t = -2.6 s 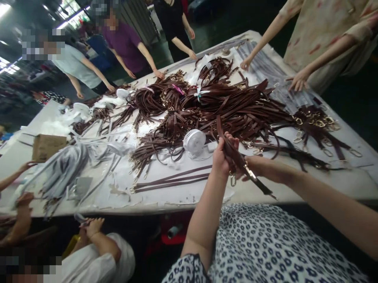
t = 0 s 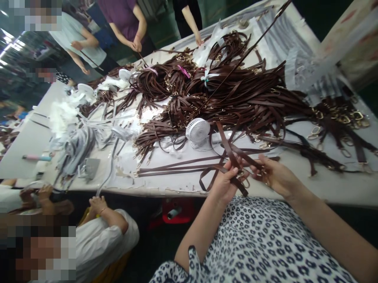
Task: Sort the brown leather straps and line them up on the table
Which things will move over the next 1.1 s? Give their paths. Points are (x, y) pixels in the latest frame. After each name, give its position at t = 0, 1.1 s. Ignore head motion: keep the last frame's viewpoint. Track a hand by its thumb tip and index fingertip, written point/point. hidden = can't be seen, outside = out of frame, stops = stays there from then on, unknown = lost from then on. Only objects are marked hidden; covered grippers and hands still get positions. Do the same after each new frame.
bunch of brown leather straps with gold clasps: (235, 164) (227, 193)
left hand: (242, 169)/(238, 156) (229, 192)/(236, 195)
right hand: (254, 158)/(248, 160) (245, 208)/(244, 199)

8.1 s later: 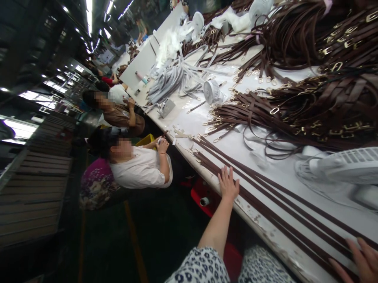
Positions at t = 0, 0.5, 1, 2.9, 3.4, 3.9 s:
bunch of brown leather straps with gold clasps: (269, 219) (285, 206) (352, 233) (352, 257) stops
left hand: (237, 179)/(229, 167) (246, 167)/(238, 155) (247, 166)/(247, 156) unknown

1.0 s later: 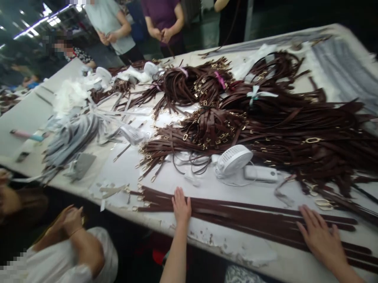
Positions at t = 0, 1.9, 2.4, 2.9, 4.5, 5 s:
bunch of brown leather straps with gold clasps: (248, 223) (253, 247) stops
left hand: (188, 197)/(184, 186) (331, 182)/outside outside/(375, 237) unknown

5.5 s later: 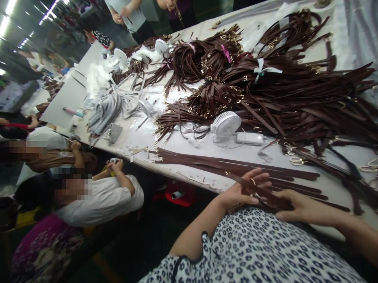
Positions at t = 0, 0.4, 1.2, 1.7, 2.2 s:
bunch of brown leather straps with gold clasps: (270, 199) (267, 189) (266, 188) (264, 187) (262, 188)
left hand: (259, 202)/(262, 170) (230, 166)/(241, 162) (234, 171)/(232, 158) (240, 178)/(231, 157) (227, 177)/(221, 159)
right hand: (275, 217)/(262, 203) (269, 190)/(270, 199) (267, 178)/(259, 190) (264, 184)/(256, 183) (268, 185)/(263, 189)

